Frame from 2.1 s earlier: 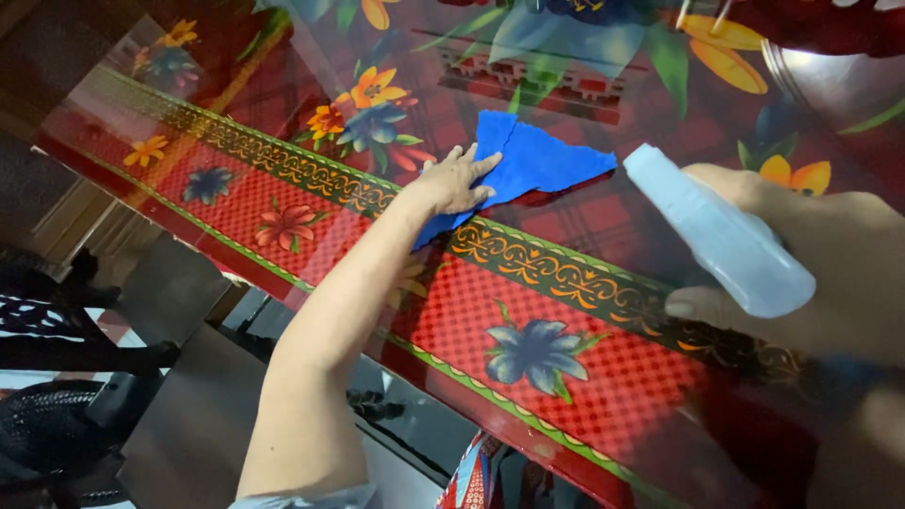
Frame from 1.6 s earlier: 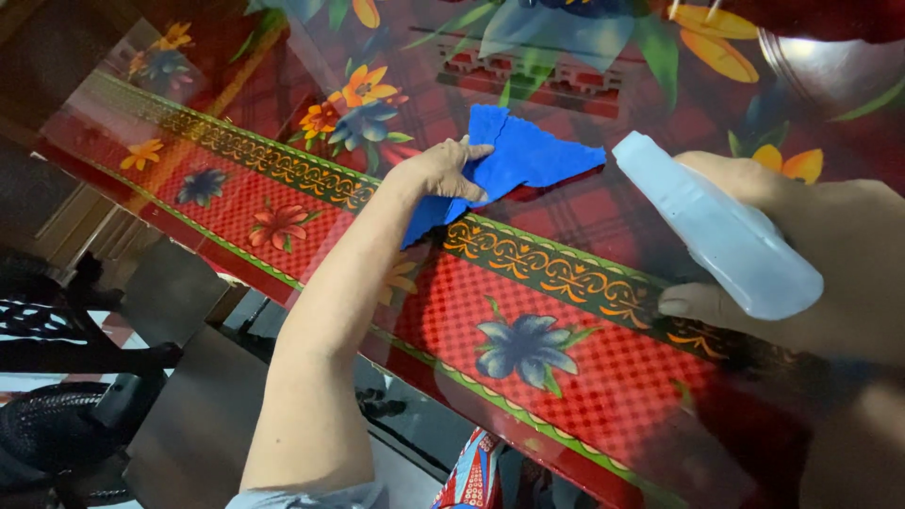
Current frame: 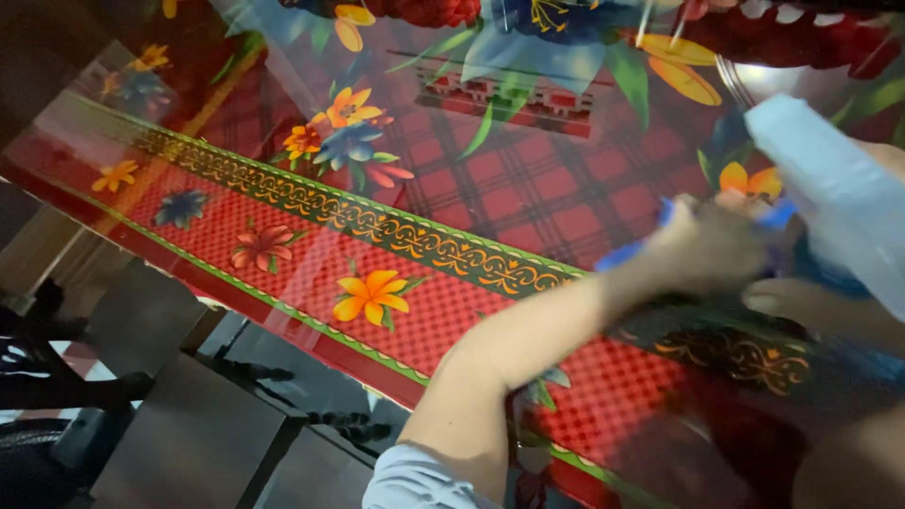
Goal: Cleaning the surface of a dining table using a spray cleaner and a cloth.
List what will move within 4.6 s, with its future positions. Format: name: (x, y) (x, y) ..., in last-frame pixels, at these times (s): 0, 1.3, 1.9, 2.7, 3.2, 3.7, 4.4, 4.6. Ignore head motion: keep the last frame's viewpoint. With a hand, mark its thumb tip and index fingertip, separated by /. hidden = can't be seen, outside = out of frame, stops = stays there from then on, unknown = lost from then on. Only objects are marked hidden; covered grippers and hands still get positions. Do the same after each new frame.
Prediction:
blue cleaning cloth: (700, 233) (549, 130) (508, 68) (467, 148) (714, 344) (791, 302) outside (749, 243)
blue spray bottle with white trigger head: hidden hidden (801, 187) (817, 187) (778, 218) (600, 265) (685, 292) (681, 288)
left hand: (723, 260)/(759, 245) (571, 157)/(568, 134) (522, 85)/(510, 66) (494, 174)/(475, 149) (678, 280)/(661, 135) (654, 263)/(619, 163) (737, 325)/(751, 291) (727, 311)/(721, 287)

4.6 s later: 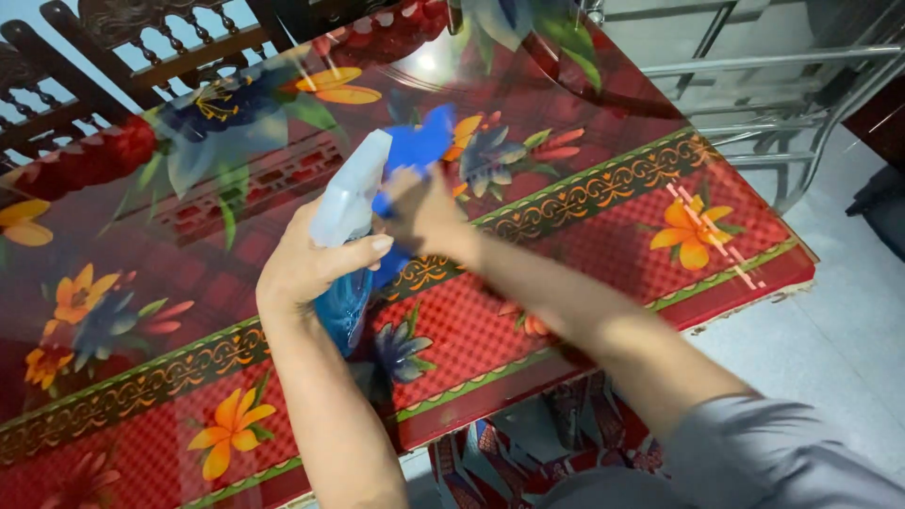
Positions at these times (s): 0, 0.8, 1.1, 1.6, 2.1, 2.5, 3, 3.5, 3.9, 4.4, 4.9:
blue cleaning cloth: (407, 170) (740, 218) (638, 77) (296, 178) (630, 73) (469, 233) (314, 304) (700, 273) (575, 330) (100, 498) (462, 266)
blue spray bottle with white trigger head: (346, 254) (388, 265) (400, 250) (362, 231) (386, 232) (334, 259) (227, 434) outside outside outside outside
left hand: (388, 245)/(375, 230) (418, 282)/(417, 194) (423, 273)/(422, 175) (399, 256)/(396, 164) (412, 257)/(423, 165) (368, 253)/(344, 178) (268, 373)/(265, 393) (349, 477)/(311, 381) outside/(308, 441) outside outside
right hand: (386, 220)/(386, 196) (706, 226)/(726, 181) (583, 100)/(604, 75) (314, 216)/(302, 195) (600, 84)/(622, 55) (452, 268)/(445, 242) (321, 343)/(318, 304) (684, 274)/(686, 235) (571, 401)/(553, 343) outside (465, 343)/(448, 290)

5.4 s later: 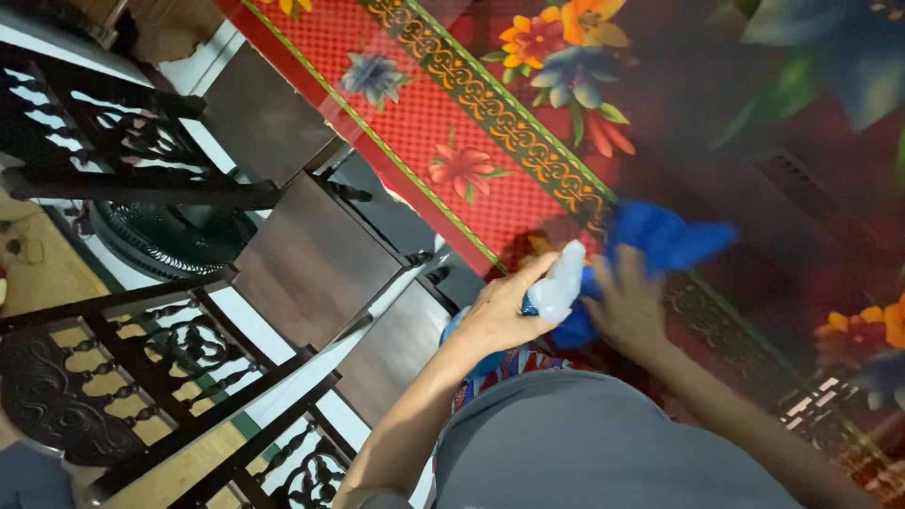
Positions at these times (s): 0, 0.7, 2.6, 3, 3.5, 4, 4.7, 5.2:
blue cleaning cloth: (643, 254) (895, 312) outside (855, 22) (874, 145) outside outside outside
blue spray bottle with white trigger head: (530, 304) (588, 222) (709, 132) (718, 151) (715, 152) (732, 158) (718, 144) (653, 150)
left hand: (560, 325)/(559, 255) (621, 244)/(637, 176) (716, 158)/(777, 76) (740, 174)/(776, 106) (729, 176)/(787, 113) (738, 184)/(800, 108) (713, 176)/(776, 112) (659, 166)/(695, 112)
right hand: (585, 287)/(595, 255) (822, 314)/(875, 292) outside (784, 32)/outside (827, 158)/(864, 124) outside outside outside

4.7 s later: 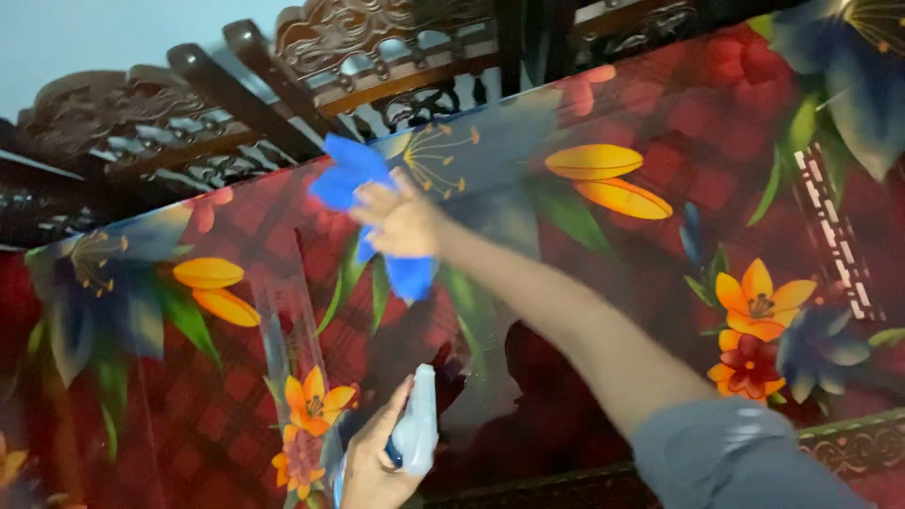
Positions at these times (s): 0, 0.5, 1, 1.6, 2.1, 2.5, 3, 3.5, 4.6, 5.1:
blue cleaning cloth: (371, 209) (820, 37) (631, 108) (541, 266) (625, 161) (331, 252) (471, 259) (749, 270) (699, 263) (666, 189)
blue spray bottle with white trigger head: (399, 445) (402, 427) (393, 405) (289, 468) outside (242, 506) (240, 504) outside (282, 486) (278, 466)
left hand: (427, 451)/(409, 385) (421, 425)/(402, 368) (418, 383)/(401, 358) (313, 454)/(262, 417) (244, 484)/(175, 483) (265, 477)/(199, 471) (266, 476)/(202, 471) (274, 493)/(209, 471) (310, 472)/(262, 433) (309, 460)/(263, 418)
right hand: (372, 235)/(355, 209) (795, 30)/(822, 4) (633, 85)/(639, 73) (534, 305)/(522, 264) (622, 130)/(616, 112) (330, 286)/(315, 255) (466, 281)/(447, 251) (679, 203)/(687, 202) (665, 279)/(681, 254) (666, 152)/(685, 170)

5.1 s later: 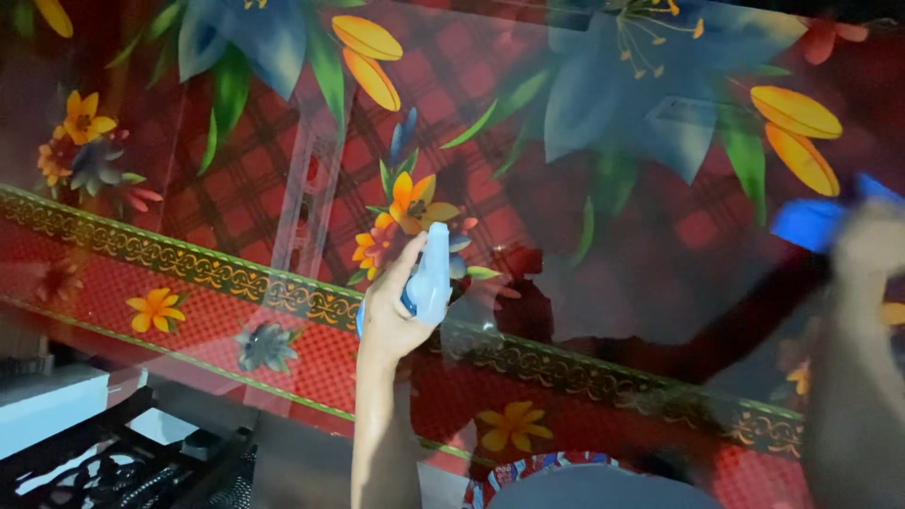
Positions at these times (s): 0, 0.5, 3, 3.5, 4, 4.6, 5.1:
blue cleaning cloth: (837, 219) (410, 144) (732, 240) (533, 220) (880, 233) (515, 84) (693, 39)
blue spray bottle with white trigger head: (417, 290) (412, 289) (518, 400) (516, 351) (504, 249) (496, 194) (514, 189)
left hand: (442, 298)/(422, 240) (429, 298)/(414, 240) (560, 387)/(550, 383) (562, 343)/(538, 290) (538, 243)/(529, 184) (531, 192)/(516, 155) (545, 179)/(526, 124)
right hand: (867, 182)/(873, 209) (406, 190)/(409, 147) (733, 257)/(737, 229) (541, 232)/(540, 217) (902, 216)/outside (505, 106)/(506, 56) unknown

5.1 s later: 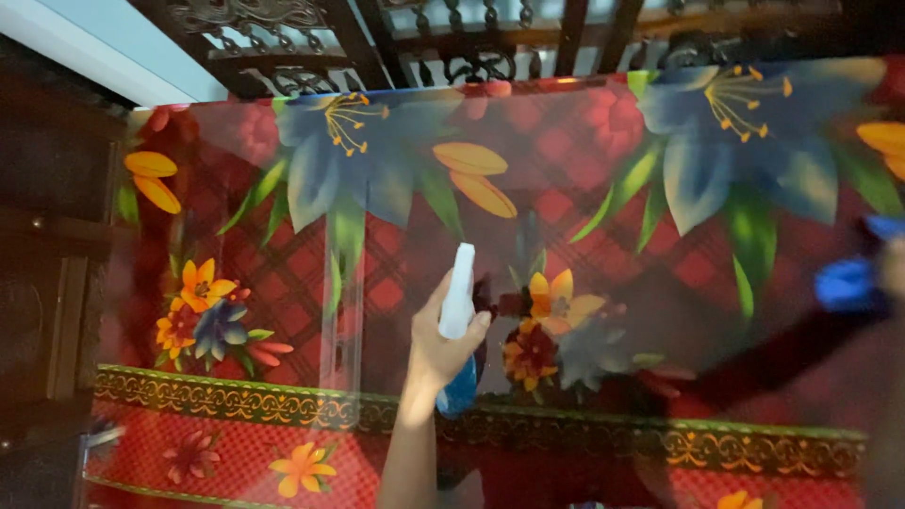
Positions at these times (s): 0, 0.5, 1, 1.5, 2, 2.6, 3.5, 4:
blue cleaning cloth: (628, 155) (778, 102) (394, 117) (787, 93) (823, 171) (445, 163) (590, 151) (663, 145)
blue spray bottle with white trigger head: (455, 332) (461, 310) (465, 289) (439, 303) (466, 305) (466, 310) (490, 332) (504, 339)
left hand: (484, 321)/(462, 271) (487, 307)/(468, 256) (490, 287)/(473, 237) (462, 294)/(450, 260) (493, 293)/(465, 252) (488, 306)/(474, 258) (522, 325)/(492, 283) (533, 335)/(510, 277)

